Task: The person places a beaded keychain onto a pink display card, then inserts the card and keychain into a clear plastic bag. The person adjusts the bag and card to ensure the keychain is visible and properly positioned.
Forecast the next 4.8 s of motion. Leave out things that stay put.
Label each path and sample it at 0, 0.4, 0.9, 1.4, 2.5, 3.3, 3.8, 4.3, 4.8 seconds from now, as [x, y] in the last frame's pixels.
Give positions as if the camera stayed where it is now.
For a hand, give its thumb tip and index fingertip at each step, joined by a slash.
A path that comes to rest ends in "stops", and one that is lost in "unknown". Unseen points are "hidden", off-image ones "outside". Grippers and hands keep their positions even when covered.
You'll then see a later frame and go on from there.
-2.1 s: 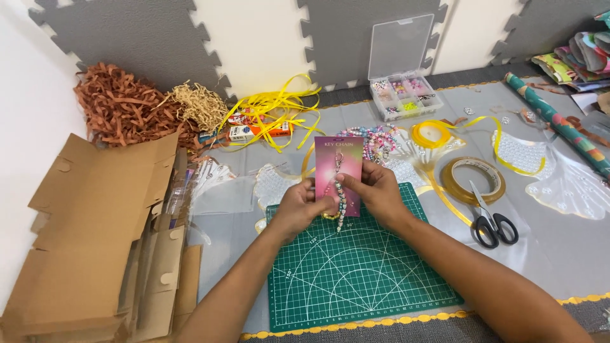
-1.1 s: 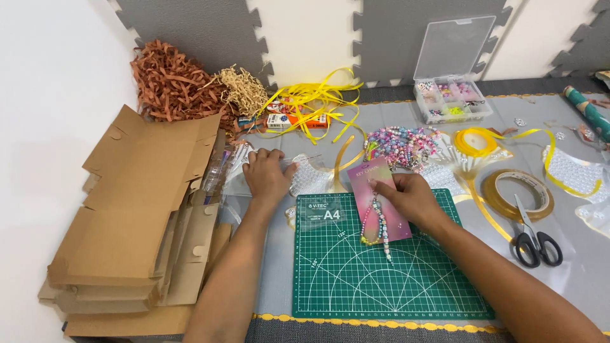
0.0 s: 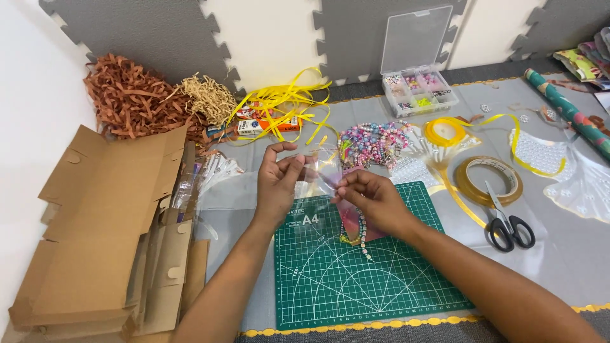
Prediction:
pink keychain display card: [353, 205] [353, 205] [353, 205] [353, 205] [354, 202] [352, 206] [376, 179] [364, 95] [364, 98]
beaded keychain: [358, 225] [358, 225] [358, 225] [358, 225] [357, 221] [361, 220] [372, 192] [351, 118] [367, 123]
clear plastic bag: [313, 191] [319, 204] [323, 202] [324, 209] [305, 198] [307, 197] [309, 195] [323, 208] [330, 206]
left hand: [303, 158]/[295, 148] [308, 162]/[296, 149] [313, 169]/[322, 164] [326, 184]/[331, 177] [311, 170]/[309, 158] [309, 170]/[307, 159] [310, 167]/[307, 155] [326, 175]/[326, 165] [327, 176]/[329, 166]
right hand: [339, 192]/[334, 187] [339, 197]/[337, 180] [339, 192]/[338, 184] [354, 167]/[353, 184] [348, 197]/[358, 195] [346, 200]/[357, 181] [374, 172]/[377, 154] [361, 75]/[370, 66] [367, 85]/[374, 77]

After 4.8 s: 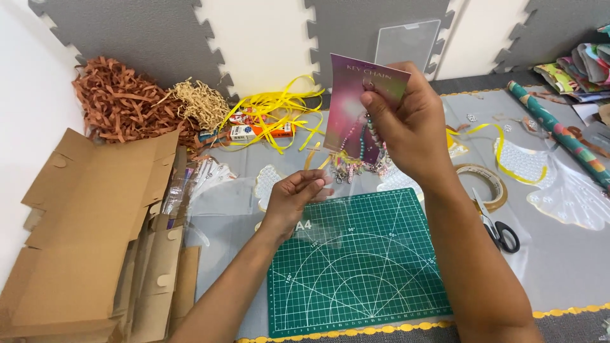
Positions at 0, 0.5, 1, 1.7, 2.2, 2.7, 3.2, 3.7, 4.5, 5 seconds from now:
pink keychain display card: [363, 108] [370, 99] [373, 95] [364, 101] [366, 101] [362, 103] [363, 104] [354, 112] [349, 116] [348, 117]
beaded keychain: [367, 131] [370, 127] [373, 127] [368, 133] [369, 134] [364, 135] [365, 136] [356, 135] [355, 142] [352, 142]
clear plastic bag: [326, 212] [348, 214] [348, 222] [350, 218] [346, 216] [341, 213] [341, 212] [330, 204] stops
left hand: [323, 182]/[325, 172] [343, 207]/[343, 183] [349, 212]/[349, 190] [345, 205]/[346, 182] [341, 203]/[341, 181] [339, 198]/[335, 175] [335, 195]/[333, 175] [322, 178]/[322, 166] [314, 172]/[325, 168] [319, 178]/[329, 170]
right hand: [365, 95]/[372, 87] [377, 86]/[391, 66] [381, 84]/[397, 64] [373, 90]/[387, 73] [372, 90]/[387, 70] [373, 90]/[382, 79] [373, 91]/[385, 79] [360, 100]/[368, 88] [350, 109]/[361, 91] [351, 109]/[360, 92]

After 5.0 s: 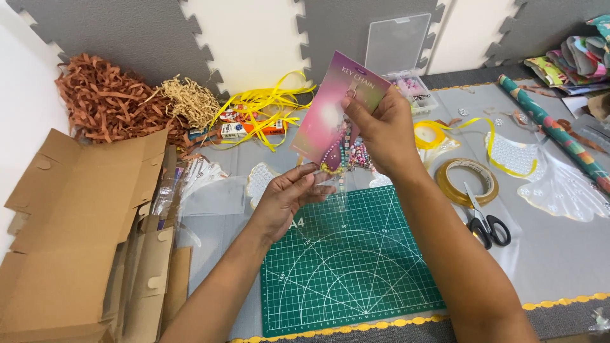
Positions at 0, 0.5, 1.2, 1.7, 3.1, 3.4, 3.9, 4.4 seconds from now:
pink keychain display card: [337, 113] [343, 111] [337, 123] [332, 134] [294, 120] [278, 120] [298, 124] [304, 128]
beaded keychain: [342, 138] [346, 138] [344, 146] [337, 153] [306, 138] [297, 132] [310, 137] [314, 141]
clear plastic bag: [326, 202] [327, 203] [323, 201] [321, 201] [301, 194] [295, 188] [306, 198] [312, 199]
left hand: [311, 176]/[321, 167] [306, 171]/[317, 162] [315, 173]/[324, 168] [313, 171]/[323, 174] [304, 164]/[304, 155] [302, 160]/[301, 153] [313, 168]/[312, 162] [318, 173]/[319, 164]
right hand: [341, 104]/[350, 88] [348, 102]/[358, 86] [340, 113]/[343, 94] [330, 127]/[340, 88] [322, 153]/[325, 147] [318, 142]/[323, 137] [320, 120]/[325, 107] [317, 129]/[319, 121]

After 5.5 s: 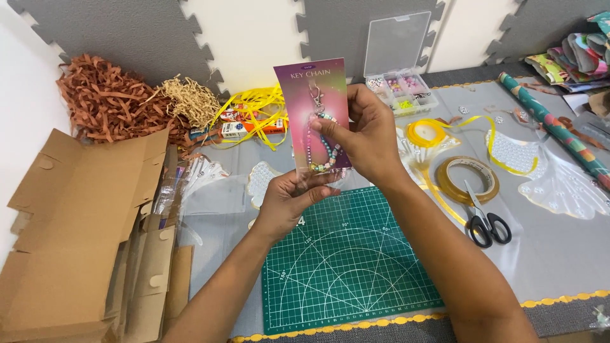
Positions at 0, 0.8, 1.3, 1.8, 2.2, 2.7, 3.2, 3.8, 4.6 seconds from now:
pink keychain display card: [315, 116] [328, 118] [337, 116] [362, 144] [370, 138] [378, 136] [369, 141] [365, 142] [350, 128]
beaded keychain: [321, 139] [327, 142] [341, 142] [367, 160] [371, 156] [372, 156] [366, 161] [364, 163] [352, 154]
clear plastic bag: [326, 202] [320, 205] [344, 246] [365, 253] [344, 253] [356, 267] [344, 268] [352, 270] [344, 235]
left hand: [332, 191]/[333, 171] [325, 183]/[326, 167] [317, 196]/[310, 176] [355, 236]/[353, 214] [343, 218]/[347, 203] [355, 239]/[352, 222] [347, 226]/[339, 203] [338, 257]/[334, 256] [337, 205]/[339, 200]
right hand: [310, 124]/[326, 102] [323, 124]/[334, 100] [339, 122]/[344, 102] [366, 149]/[376, 141] [376, 140]/[385, 131] [381, 141]/[392, 132] [373, 142]/[383, 130] [374, 148]/[378, 145] [353, 132]/[352, 127]

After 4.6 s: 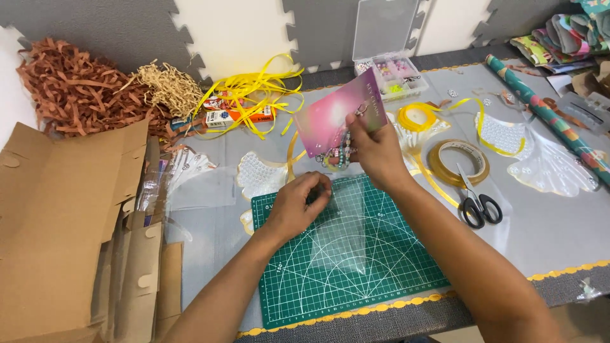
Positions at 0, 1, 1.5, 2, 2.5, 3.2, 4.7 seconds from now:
pink keychain display card: [341, 114] [348, 88] [292, 107] [322, 121] [339, 142] [337, 144] [362, 82]
beaded keychain: [344, 141] [355, 124] [304, 140] [327, 147] [351, 160] [349, 161] [357, 119]
clear plastic bag: [338, 224] [332, 211] [321, 215] [319, 211] [309, 205] [310, 212] [320, 219]
left hand: [330, 194]/[332, 189] [326, 178]/[323, 180] [328, 180]/[314, 165] [326, 182]/[314, 163] [322, 183]/[308, 163] [324, 178]/[309, 159] [324, 185]/[301, 146]
right hand: [344, 117]/[342, 113] [362, 98]/[349, 87] [314, 107]/[304, 92] [336, 121]/[331, 107] [356, 134]/[350, 119] [351, 133]/[342, 119] [367, 79]/[390, 72]

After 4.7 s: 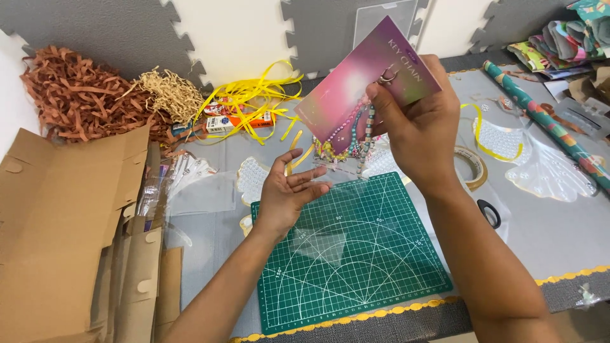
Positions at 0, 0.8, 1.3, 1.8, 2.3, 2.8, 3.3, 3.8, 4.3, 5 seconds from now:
pink keychain display card: [364, 90] [342, 103] [345, 102] [332, 114] [337, 142] [323, 177] [320, 166] [321, 182] [331, 171] [346, 161]
beaded keychain: [359, 126] [337, 134] [342, 132] [334, 141] [342, 166] [325, 204] [319, 181] [312, 200] [318, 187] [335, 176]
clear plastic bag: [322, 224] [328, 220] [326, 212] [315, 232] [305, 242] [298, 254] stops
left hand: [326, 190]/[303, 151] [328, 187]/[306, 154] [317, 175]/[299, 144] [313, 176]/[312, 170] [306, 207]/[303, 200] [308, 201]/[299, 187] [293, 189]/[290, 151] [317, 189]/[307, 183] [306, 188]/[304, 191] [305, 202]/[281, 180]
right hand: [369, 86]/[391, 80] [348, 101]/[364, 84] [350, 100]/[366, 83] [338, 116]/[347, 100] [343, 148]/[347, 131] [330, 185]/[334, 173] [341, 155]/[346, 168] [317, 189]/[321, 184] [321, 170]/[324, 168] [336, 164]/[343, 151]

